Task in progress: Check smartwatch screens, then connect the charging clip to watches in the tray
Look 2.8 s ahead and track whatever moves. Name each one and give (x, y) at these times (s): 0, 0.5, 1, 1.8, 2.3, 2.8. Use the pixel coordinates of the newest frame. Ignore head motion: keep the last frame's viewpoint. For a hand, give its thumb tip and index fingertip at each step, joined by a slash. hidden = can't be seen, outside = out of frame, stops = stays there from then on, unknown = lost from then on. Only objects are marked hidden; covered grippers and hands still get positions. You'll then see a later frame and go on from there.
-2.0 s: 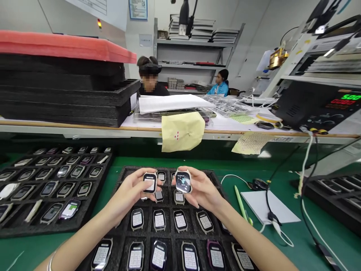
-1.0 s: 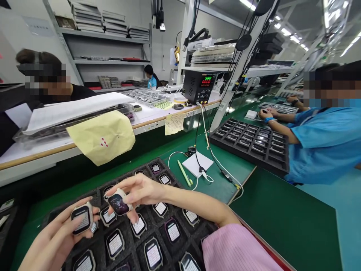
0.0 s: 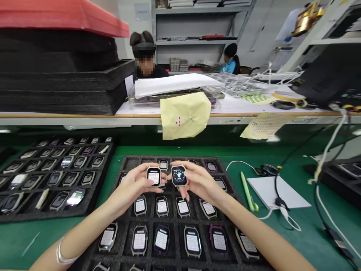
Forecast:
silver square smartwatch: (153, 177) (152, 176) (152, 176) (160, 182) hidden hidden
silver square smartwatch with dark dial: (179, 176) (176, 179) (176, 179) hidden hidden (346, 84)
left hand: (156, 180)/(160, 165) (154, 178)/(159, 164) (155, 179)/(159, 163) (165, 182)/(163, 172) unknown
right hand: (184, 172)/(173, 164) (177, 176)/(169, 164) (173, 186)/(169, 165) (265, 119)/(263, 115) (280, 103)/(286, 97) (338, 72)/(327, 78)

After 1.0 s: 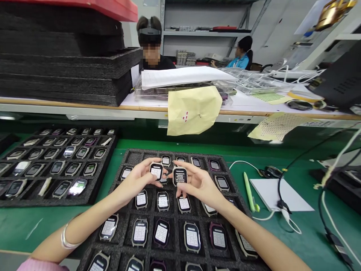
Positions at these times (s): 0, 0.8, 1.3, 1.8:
silver square smartwatch: (156, 172) (163, 179) hidden hidden
silver square smartwatch with dark dial: (180, 177) hidden hidden outside
left hand: (158, 175)/(163, 160) (169, 179)/(166, 168) unknown
right hand: (177, 184)/(173, 161) (281, 119)/(279, 115) (297, 103)/(304, 97) outside/(356, 78)

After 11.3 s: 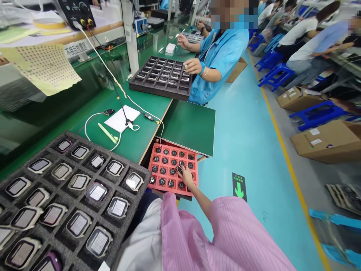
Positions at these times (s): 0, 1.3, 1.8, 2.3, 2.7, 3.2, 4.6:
right hand: (178, 170)/(180, 166) (191, 154)/(193, 152) (188, 153)/(190, 153) (118, 129)/(118, 128) outside outside outside

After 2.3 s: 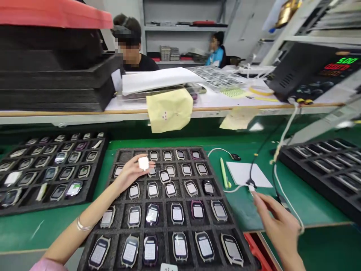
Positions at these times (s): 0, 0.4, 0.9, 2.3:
silver square smartwatch: (144, 163) (128, 144) (139, 138) (150, 160)
silver square smartwatch: (153, 156) (153, 153) (155, 152) (179, 155)
left hand: (144, 169)/(148, 155) (131, 149)/(132, 133) (144, 145)/(145, 127) (155, 156)/(159, 147)
right hand: (255, 201)/(251, 197) (154, 154)/(152, 152) (154, 156)/(150, 151) (181, 148)/(173, 141)

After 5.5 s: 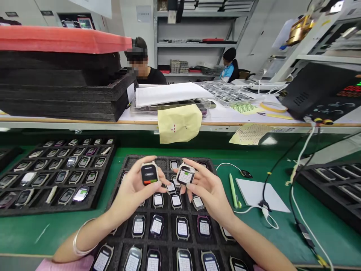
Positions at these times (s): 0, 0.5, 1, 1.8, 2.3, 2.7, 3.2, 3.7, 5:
silver square smartwatch: (149, 174) (159, 176) (156, 174) (152, 175) (142, 175) (130, 174) (132, 174) (130, 167) (131, 164)
silver square smartwatch: (186, 175) (187, 177) (181, 177) (179, 180) (161, 171) (146, 162) (146, 167) (144, 159) (145, 164)
silver square smartwatch: (171, 187) (171, 187) (171, 187) (171, 187) (171, 187) (171, 187) (171, 187) (171, 187) (183, 177)
left hand: (159, 183)/(154, 159) (164, 178)/(166, 160) (164, 182)/(162, 157) (161, 181)/(159, 157) (152, 187)/(145, 158) (137, 175)/(138, 158) (140, 182)/(139, 157) (137, 172)/(130, 152) (178, 170)/(178, 162)
right hand: (187, 183)/(185, 159) (188, 176)/(184, 162) (184, 183)/(181, 160) (181, 188)/(179, 162) (164, 181)/(161, 159) (152, 171)/(150, 154) (154, 176)/(150, 157) (148, 166)/(146, 155) (183, 188)/(184, 172)

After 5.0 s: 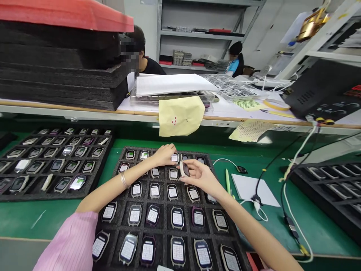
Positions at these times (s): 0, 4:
silver square smartwatch: (184, 169) (191, 166)
silver square smartwatch: (175, 158) (130, 165)
left hand: (177, 163)/(177, 155) (147, 177)/(144, 146)
right hand: (182, 180)/(183, 165) (192, 174)/(191, 150)

